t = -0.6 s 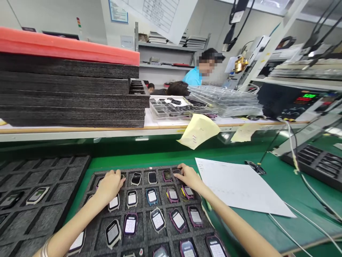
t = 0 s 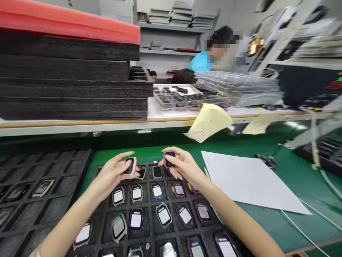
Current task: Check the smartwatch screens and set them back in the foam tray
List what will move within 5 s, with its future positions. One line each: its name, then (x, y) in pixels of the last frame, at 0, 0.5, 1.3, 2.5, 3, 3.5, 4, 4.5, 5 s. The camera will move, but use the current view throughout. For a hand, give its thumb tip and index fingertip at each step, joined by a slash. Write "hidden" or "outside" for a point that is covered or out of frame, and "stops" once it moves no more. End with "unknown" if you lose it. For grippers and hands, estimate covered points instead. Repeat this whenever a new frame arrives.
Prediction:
silver smartwatch: (130, 166) (130, 170) (134, 177) (121, 185) (122, 184) (123, 183) (130, 173) (133, 178) (134, 181)
purple smartwatch: (170, 159) (154, 164) (156, 174) (152, 177) (151, 179) (155, 176) (154, 175) (158, 176) (158, 180)
left hand: (133, 162)/(134, 154) (137, 170)/(136, 164) (136, 180)/(138, 168) (133, 184)/(132, 175) unknown
right hand: (165, 154)/(163, 153) (153, 160)/(146, 150) (153, 171)/(143, 162) (157, 181)/(144, 166) (160, 187)/(151, 176) (161, 181)/(149, 164) (157, 173)/(146, 162) (156, 169)/(147, 160) (152, 177)/(145, 163)

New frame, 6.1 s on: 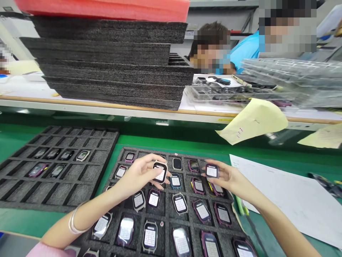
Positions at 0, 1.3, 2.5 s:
silver smartwatch: (159, 172) (141, 158) hidden
silver smartwatch: hidden (163, 163) (158, 154)
purple smartwatch: (194, 166) (194, 166) (186, 155)
left hand: (167, 167)/(166, 163) (163, 161)/(160, 160) (169, 155)/(165, 149)
right hand: (206, 176)/(203, 161) (189, 166)/(189, 165) (189, 155)/(181, 142)

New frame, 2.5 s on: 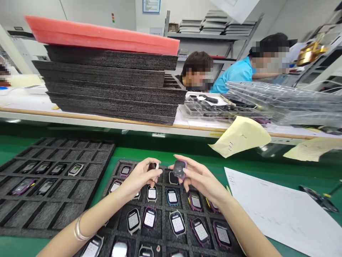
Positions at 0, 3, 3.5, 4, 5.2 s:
silver smartwatch: (153, 168) hidden hidden (159, 182) hidden
purple smartwatch: (180, 169) (189, 196) (188, 194) (187, 183) (187, 192)
right hand: (183, 169)/(175, 155) (185, 207)/(170, 182) (187, 197)/(172, 178) (187, 183)/(175, 168) (186, 196)/(170, 171)

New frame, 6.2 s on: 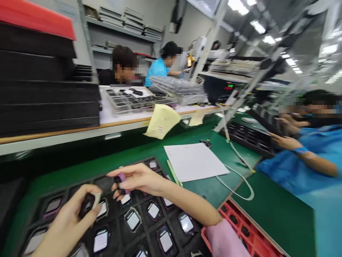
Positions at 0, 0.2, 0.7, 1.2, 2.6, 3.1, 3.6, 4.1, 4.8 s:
silver smartwatch: (90, 203) (85, 201) (81, 200) (83, 200) (83, 190) (87, 192) (88, 193) (85, 192) (83, 196)
purple smartwatch: (121, 183) (118, 181) (116, 183) (116, 182) (113, 178) (117, 177) (119, 180) (119, 182) (133, 168)
left hand: (101, 200)/(97, 194) (97, 197)/(97, 190) (93, 200)/(94, 191) (94, 200)/(97, 191) (94, 191)/(96, 178) (89, 195)/(97, 176) (92, 196)/(100, 178) (93, 190)/(96, 179) (94, 195)/(95, 181)
right hand: (120, 189)/(106, 175) (121, 180)/(108, 171) (117, 182)/(105, 173) (117, 181)/(106, 172) (115, 176)/(106, 168) (117, 177)/(110, 167) (115, 180)/(110, 169) (117, 169)/(109, 169) (129, 175)/(124, 160)

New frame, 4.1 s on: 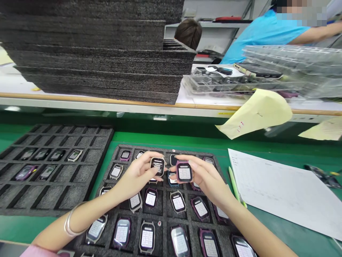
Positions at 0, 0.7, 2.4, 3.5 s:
silver smartwatch: (157, 166) (156, 168) (154, 157) (154, 157)
purple smartwatch: (184, 172) (192, 163) hidden (193, 163)
silver smartwatch: (174, 159) (174, 159) hidden (174, 181)
left hand: (161, 167)/(163, 158) (162, 172)/(163, 160) (185, 241)/(189, 182) (174, 190)/(176, 169)
right hand: (187, 160)/(175, 155) (187, 168)/(184, 150) (169, 155)/(168, 157) (180, 181)/(163, 166)

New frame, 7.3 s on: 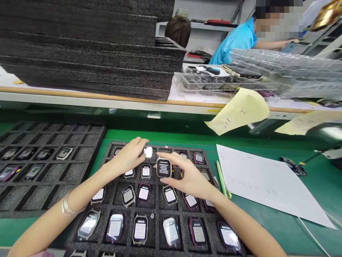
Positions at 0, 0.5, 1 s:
silver smartwatch: (164, 168) (165, 162) (171, 169)
left hand: (143, 153)/(150, 144) (146, 157)/(150, 151) (153, 154)/(150, 144)
right hand: (162, 179)/(156, 153) (164, 176)/(160, 151) (169, 166)/(163, 155)

